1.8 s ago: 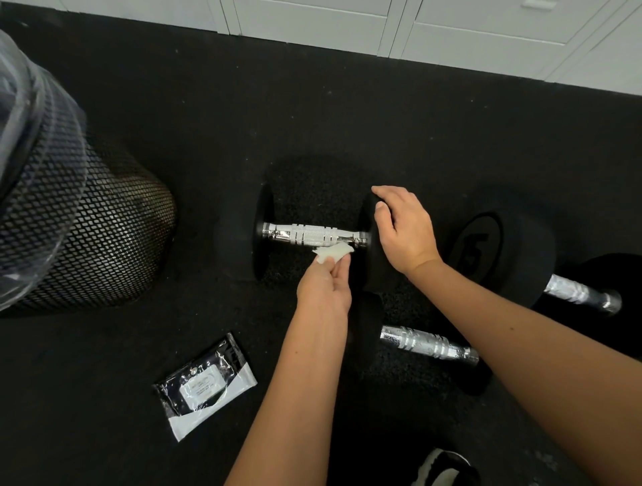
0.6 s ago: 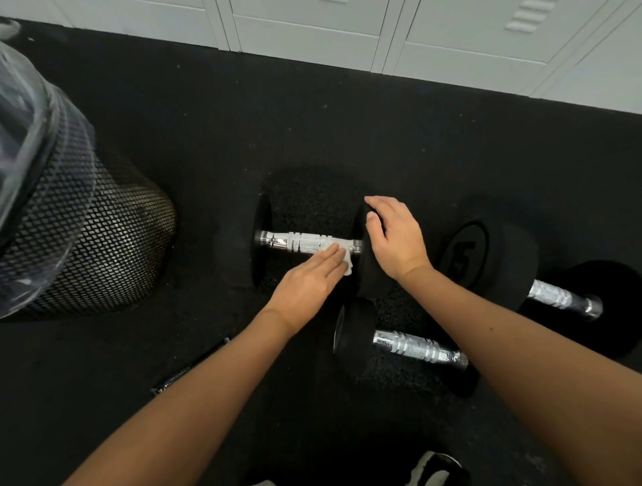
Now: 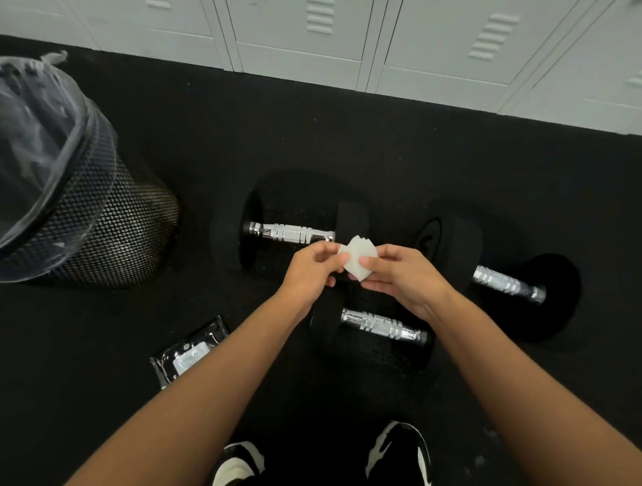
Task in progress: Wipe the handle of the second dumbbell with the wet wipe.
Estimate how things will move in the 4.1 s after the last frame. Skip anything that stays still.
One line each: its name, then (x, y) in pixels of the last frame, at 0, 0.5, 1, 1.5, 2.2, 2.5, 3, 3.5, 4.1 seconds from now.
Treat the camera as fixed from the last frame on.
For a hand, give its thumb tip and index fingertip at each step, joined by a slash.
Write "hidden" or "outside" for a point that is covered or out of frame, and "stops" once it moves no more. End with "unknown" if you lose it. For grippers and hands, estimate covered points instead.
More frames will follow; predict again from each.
white wet wipe: (358, 257) (352, 306) (345, 310) (351, 312) (348, 307) (349, 307) (349, 308) (347, 307) (356, 311)
left hand: (347, 254)/(350, 252) (325, 280)/(321, 278) (318, 284)/(321, 277) stops
right hand: (358, 258)/(357, 258) (359, 311)/(348, 302) (357, 318)/(344, 301) (370, 327)/(352, 303) (362, 322)/(343, 297) (362, 333)/(348, 306) (362, 311)/(345, 296) (360, 320)/(343, 305) (371, 334)/(356, 320)

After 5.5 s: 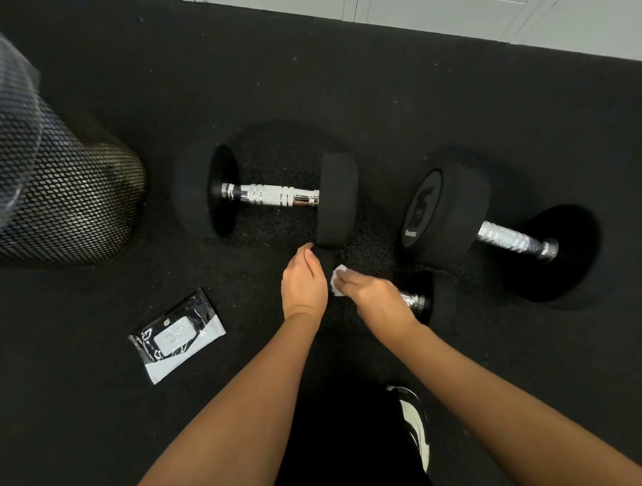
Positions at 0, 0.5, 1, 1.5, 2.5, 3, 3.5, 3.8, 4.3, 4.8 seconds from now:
white wet wipe: (338, 280) (346, 276) (338, 280) (348, 318) (339, 293) (368, 256) (338, 281) (349, 298) (374, 285) (368, 280)
right hand: (359, 290)/(334, 269) (361, 280)/(349, 266) (356, 322)/(340, 292) (344, 323)/(348, 317) (332, 300)/(335, 293) (376, 265)/(378, 246) (363, 310)/(343, 288) (378, 335)/(355, 309) (402, 315)/(374, 293) (392, 295)/(374, 282)

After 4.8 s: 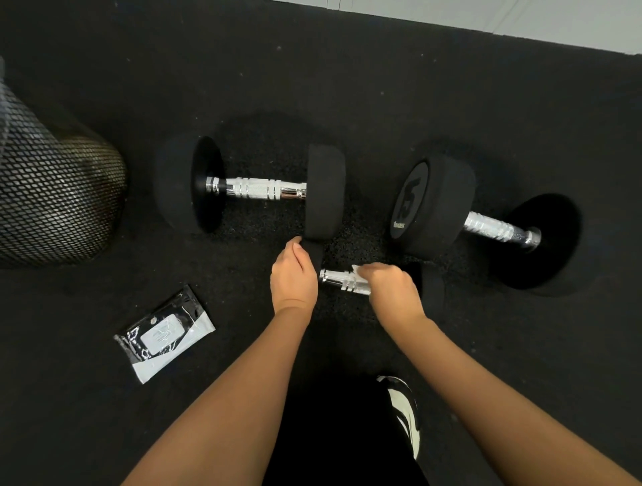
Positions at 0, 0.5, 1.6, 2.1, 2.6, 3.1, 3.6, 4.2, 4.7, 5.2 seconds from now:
white wet wipe: (357, 273) (353, 272) (359, 280) (352, 292) (373, 303) (360, 296) (351, 294) (353, 295) (356, 295) (373, 264)
right hand: (381, 286)/(363, 274) (372, 279)/(358, 269) (385, 320)/(363, 296) (370, 322)/(358, 310) (391, 319)/(379, 319) (353, 299)/(354, 293) (345, 298)/(347, 287) (356, 303)/(352, 295) (358, 301)/(356, 295) (388, 271)/(381, 253)

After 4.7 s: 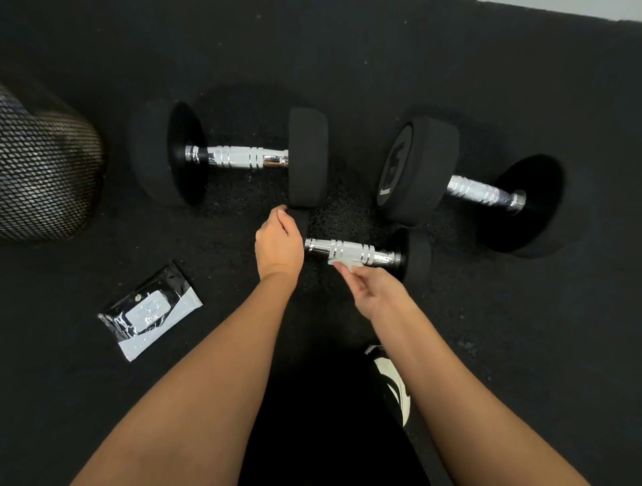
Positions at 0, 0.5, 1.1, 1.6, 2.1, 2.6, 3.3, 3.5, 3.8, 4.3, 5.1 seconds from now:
white wet wipe: (344, 263) (359, 229) (317, 247) (390, 242) (387, 239) (387, 244) (394, 253) (388, 249) (387, 249) (393, 251) (378, 255)
left hand: (278, 212)/(285, 206) (278, 211)/(285, 205) (279, 209)/(284, 203) (381, 225)/(385, 222) (384, 238)/(387, 216) (374, 259)/(388, 251) (377, 262)/(395, 254) (370, 260)/(388, 251) (370, 256)/(389, 247) (375, 269)/(394, 261) (364, 269)/(382, 263)
right hand: (346, 268)/(344, 263) (375, 235)/(368, 217) (342, 277)/(322, 257) (395, 243)/(395, 232) (458, 234)/(448, 231) (407, 240)/(432, 226) (417, 229)/(432, 225) stops

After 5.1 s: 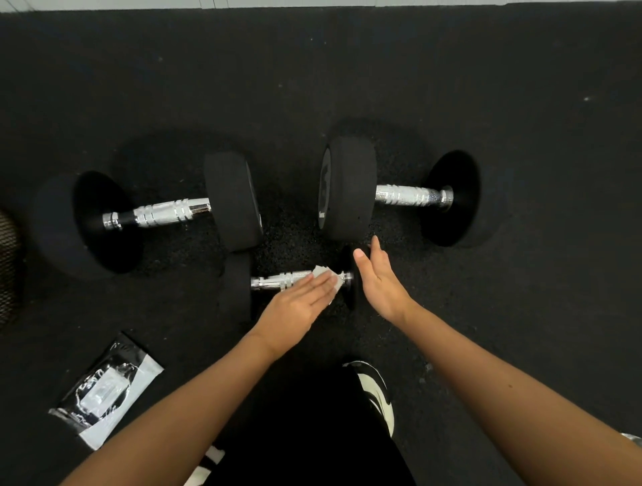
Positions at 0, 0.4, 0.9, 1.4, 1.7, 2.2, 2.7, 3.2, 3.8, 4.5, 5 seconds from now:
white wet wipe: (328, 280) (336, 288) (335, 284) (336, 272) (334, 270) (333, 293) (332, 315) (332, 291) (330, 293) (327, 291) (305, 294)
left hand: (316, 297)/(334, 285) (325, 308)/(343, 298) (320, 303)/(338, 292) (323, 275)/(333, 270) (328, 292)/(341, 284) (323, 288)/(337, 273) (323, 308)/(330, 301) (334, 291)/(329, 281) (333, 294)/(330, 280) (332, 290)/(327, 280) (306, 291)/(300, 285)

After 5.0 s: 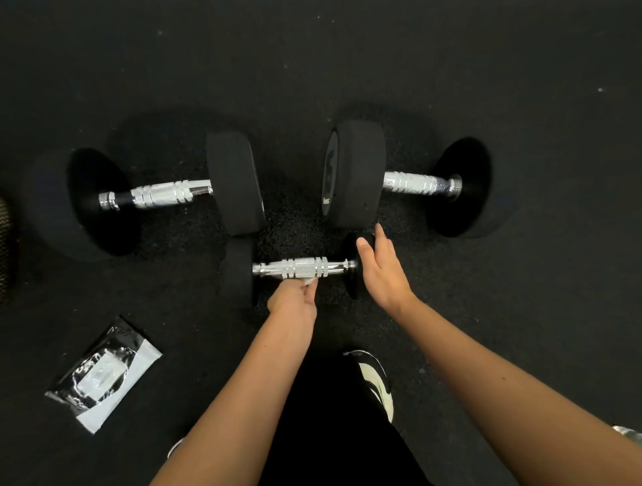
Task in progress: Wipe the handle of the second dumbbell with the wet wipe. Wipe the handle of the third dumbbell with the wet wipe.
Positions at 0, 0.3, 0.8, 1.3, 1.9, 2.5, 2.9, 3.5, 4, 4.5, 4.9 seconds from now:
white wet wipe: (307, 282) (301, 281) (298, 247) (305, 261) (325, 273) (397, 204) (439, 156) (383, 173) (382, 174) (381, 176) (380, 186)
left hand: (309, 279)/(302, 272) (306, 284)/(303, 277) (284, 253)/(293, 235) (286, 288)/(304, 276) (304, 290)/(323, 284) (384, 204)/(380, 194) (381, 111)/(373, 105) (365, 118)/(359, 111) stops
right hand: (361, 237)/(379, 221) (360, 237)/(378, 221) (362, 237)/(378, 221) (360, 237)/(375, 220) (360, 238)/(379, 221) (421, 189)/(387, 198) (449, 155)/(437, 160) (405, 182)/(382, 153) (391, 175)/(377, 154) (401, 185)/(379, 150) (406, 212)/(385, 182)

